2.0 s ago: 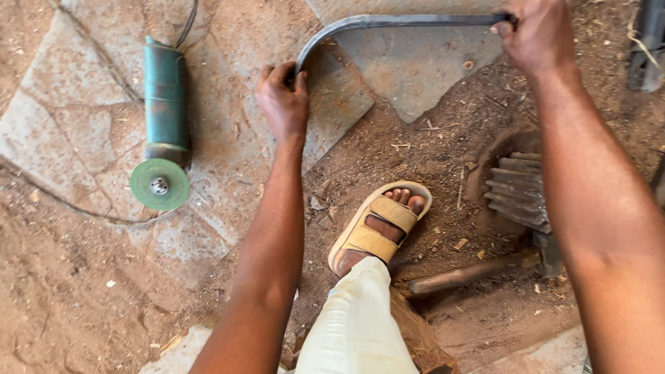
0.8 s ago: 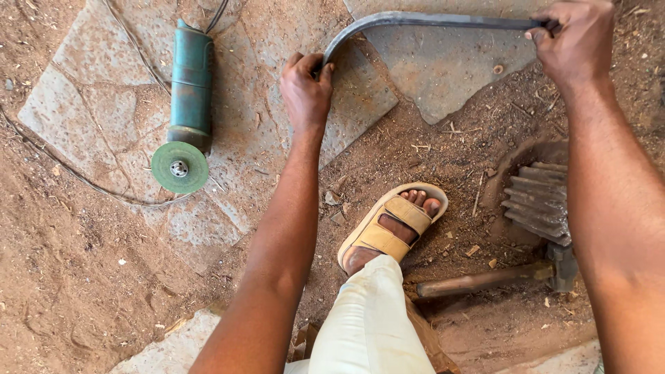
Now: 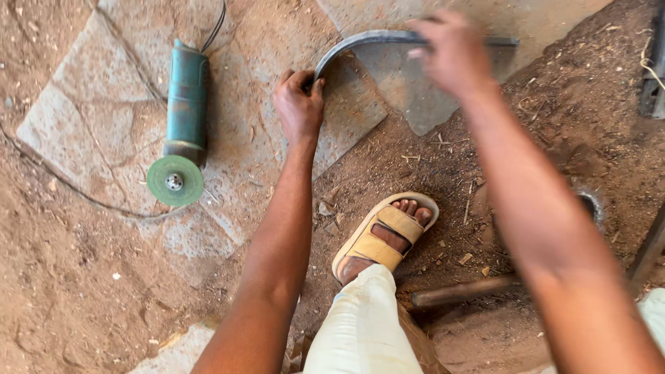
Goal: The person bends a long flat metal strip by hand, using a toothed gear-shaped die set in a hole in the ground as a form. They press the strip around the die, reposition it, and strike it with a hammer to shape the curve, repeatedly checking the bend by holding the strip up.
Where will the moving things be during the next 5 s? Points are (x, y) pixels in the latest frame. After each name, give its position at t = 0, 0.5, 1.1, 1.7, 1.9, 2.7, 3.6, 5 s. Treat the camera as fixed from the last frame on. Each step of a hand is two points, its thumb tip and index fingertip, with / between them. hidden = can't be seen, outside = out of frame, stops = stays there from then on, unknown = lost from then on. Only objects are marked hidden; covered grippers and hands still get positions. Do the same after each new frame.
curved metal strip: (400, 36) (623, 8) (601, 168) (598, 169) (595, 170) (580, 166) (568, 154) (524, 39)
wooden-handled hammer: (483, 288) (483, 288) (508, 260) outside outside (625, 224) outside (573, 271)
left hand: (324, 79)/(317, 73) outside (534, 187)/(514, 203) (546, 177)/(510, 189) (545, 174)/(516, 175) (559, 170)/(511, 185) (513, 158)/(479, 161) (438, 142)/(453, 128)
right hand: (423, 49)/(415, 29) (586, 83)/(611, 78) (509, 258)/(515, 270) outside outside (618, 249)/(634, 252) outside (510, 103)/(510, 97)

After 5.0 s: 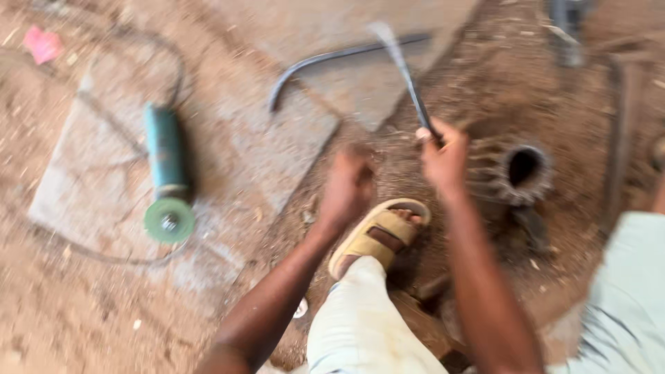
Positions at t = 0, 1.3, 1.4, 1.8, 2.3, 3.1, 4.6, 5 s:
curved metal strip: (409, 83) (353, 45) (354, 46) (356, 48) (339, 87) (341, 79) (343, 80) (337, 82)
curved metal strip: (338, 54) (338, 54) (338, 54) (351, 46) (333, 84) (335, 76) (334, 79) (327, 80)
left hand: (367, 172)/(374, 159) (289, 101)/(283, 92) (286, 102)/(283, 92) (286, 99)/(281, 92) (282, 152)/(274, 147) (278, 135)/(270, 132) (286, 152)/(279, 151) (285, 153)/(279, 151)
right hand: (414, 129)/(414, 125) (368, 38)/(369, 34) (368, 39)/(371, 37) (373, 36)/(380, 43) (348, 83)/(352, 79) (408, 52)/(408, 52) (419, 41)/(421, 38) (401, 56)/(401, 48)

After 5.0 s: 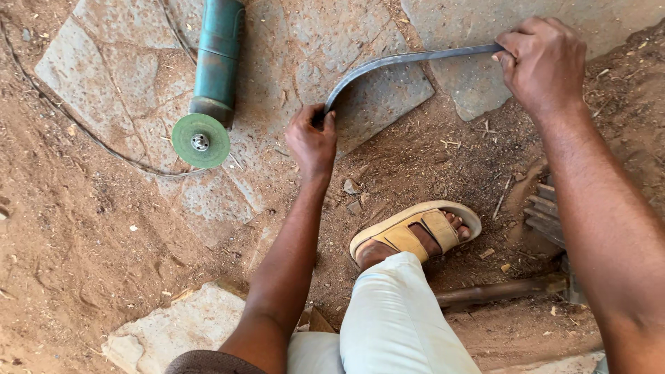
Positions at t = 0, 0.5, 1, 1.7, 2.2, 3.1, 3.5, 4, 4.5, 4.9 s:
curved metal strip: (418, 56) (420, 55) (424, 52) (422, 51) (423, 43) (434, 49) (432, 52) (435, 58) (445, 76) (599, 209)
curved metal strip: (418, 58) (420, 57) (424, 54) (422, 53) (423, 45) (434, 51) (432, 54) (435, 61) (420, 72) (420, 72)
left hand: (330, 114)/(325, 110) (332, 111)/(328, 109) (329, 109)/(325, 106) (328, 105)/(323, 101) (324, 83)/(318, 77) (354, 57)/(353, 50) (354, 59)/(353, 52) (354, 67)/(353, 62) (369, 77)/(364, 74) (526, 202)/(523, 192)
right hand: (500, 52)/(505, 43) (508, 43)/(510, 41) (529, 37)/(531, 37) (530, 34)/(528, 38) (524, 42)/(530, 38) (523, 53)/(527, 50) (509, 63)/(515, 55) (400, 46)/(400, 46) (421, 74)/(426, 72) (568, 275)/(587, 281)

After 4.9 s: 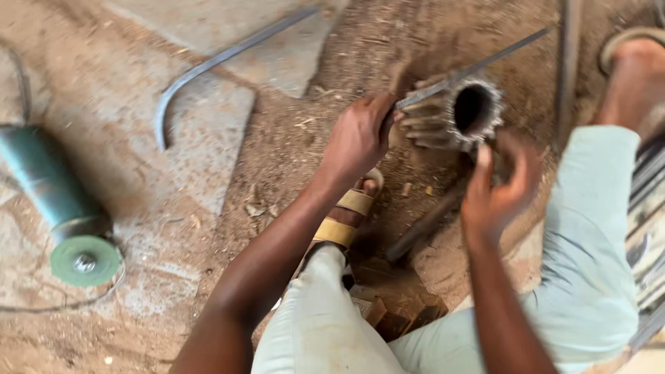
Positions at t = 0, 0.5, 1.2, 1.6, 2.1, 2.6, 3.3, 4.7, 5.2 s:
curved metal strip: (457, 78) (478, 86) (439, 96) (475, 77) (471, 77) (384, 111) (224, 53) (220, 58) (220, 58)
wooden-handled hammer: (442, 211) (462, 205) (492, 152) (647, 172) (504, 184) (421, 205) stops
left hand: (399, 112)/(392, 104) (405, 122)/(407, 115) (410, 117)/(398, 115) (414, 113)/(403, 109) (412, 114)/(406, 112) (319, 152)/(309, 169) (169, 116)/(154, 105) (158, 81)/(155, 73) (169, 97)/(168, 93)
right hand: (481, 151)/(498, 146) (456, 202)/(447, 196) (483, 164)/(493, 161) (577, 216)/(577, 201) (490, 199)/(475, 194) (425, 146)/(473, 104) (283, 24)/(273, 16) (292, 16)/(289, 25) (290, 32)/(283, 25)

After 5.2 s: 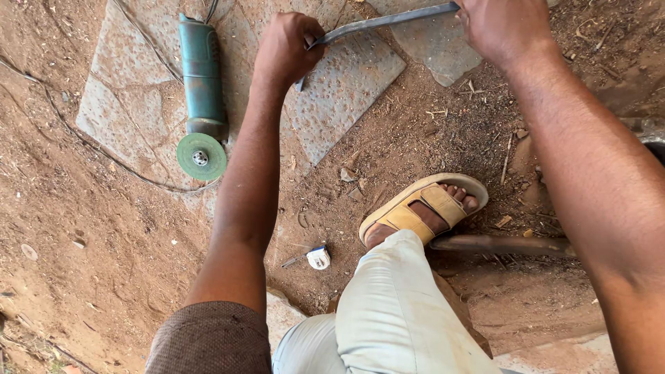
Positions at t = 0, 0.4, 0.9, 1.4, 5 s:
curved metal strip: (384, 20) (400, 19) (408, 19) (399, 22) outside
left hand: (322, 41)/(323, 37) (322, 50)/(319, 40) (318, 50)/(316, 44) (322, 50)/(322, 47) (434, 120)/(441, 106)

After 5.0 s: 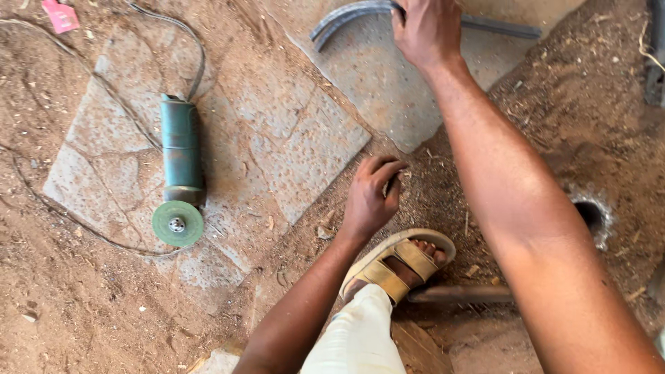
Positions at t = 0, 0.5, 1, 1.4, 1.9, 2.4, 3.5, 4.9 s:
curved metal strip: (416, 10) (568, 91) (554, 188) (547, 164) (554, 173) (551, 170) (547, 180) (533, 175)
wooden-handled hammer: (483, 295) (483, 295) (492, 269) (545, 315) hidden outside hidden (588, 296)
left hand: (398, 179)/(403, 167) (481, 170)/(483, 161) (476, 197)/(449, 195) (473, 178)/(446, 174) (481, 188)/(458, 179) (485, 182)/(464, 183) (487, 184)/(456, 192) (470, 168)/(445, 176)
right hand: (392, 12)/(402, 2) (568, 97)/(558, 98) (457, 251)/(457, 261) (529, 277)/(507, 277) outside (631, 323)/(614, 303) outside (551, 283)/(532, 261)

